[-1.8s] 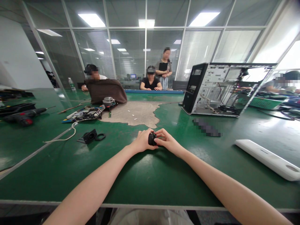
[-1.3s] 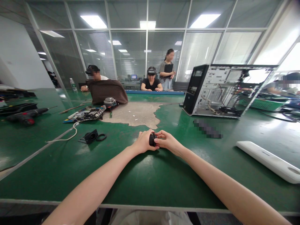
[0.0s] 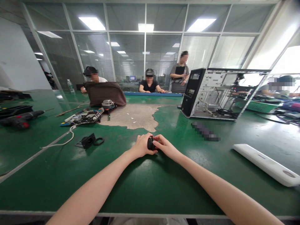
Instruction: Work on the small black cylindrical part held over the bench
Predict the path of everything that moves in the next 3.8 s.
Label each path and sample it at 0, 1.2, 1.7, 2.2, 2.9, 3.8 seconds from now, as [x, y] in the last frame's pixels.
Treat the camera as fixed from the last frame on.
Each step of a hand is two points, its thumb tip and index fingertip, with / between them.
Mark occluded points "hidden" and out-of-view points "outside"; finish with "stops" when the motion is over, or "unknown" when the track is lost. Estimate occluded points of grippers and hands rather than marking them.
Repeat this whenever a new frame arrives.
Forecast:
right hand: [154, 142]/[154, 141] [154, 145]/[154, 142] [155, 144]/[155, 142] [154, 144]/[154, 141] [154, 149]/[156, 143] [154, 143]/[155, 141]

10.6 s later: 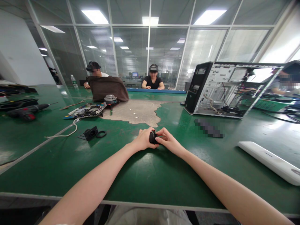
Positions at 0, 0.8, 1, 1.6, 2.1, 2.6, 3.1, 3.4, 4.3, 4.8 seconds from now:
right hand: [157, 139]/[158, 135] [162, 135]/[162, 130] [157, 138]/[157, 134] stops

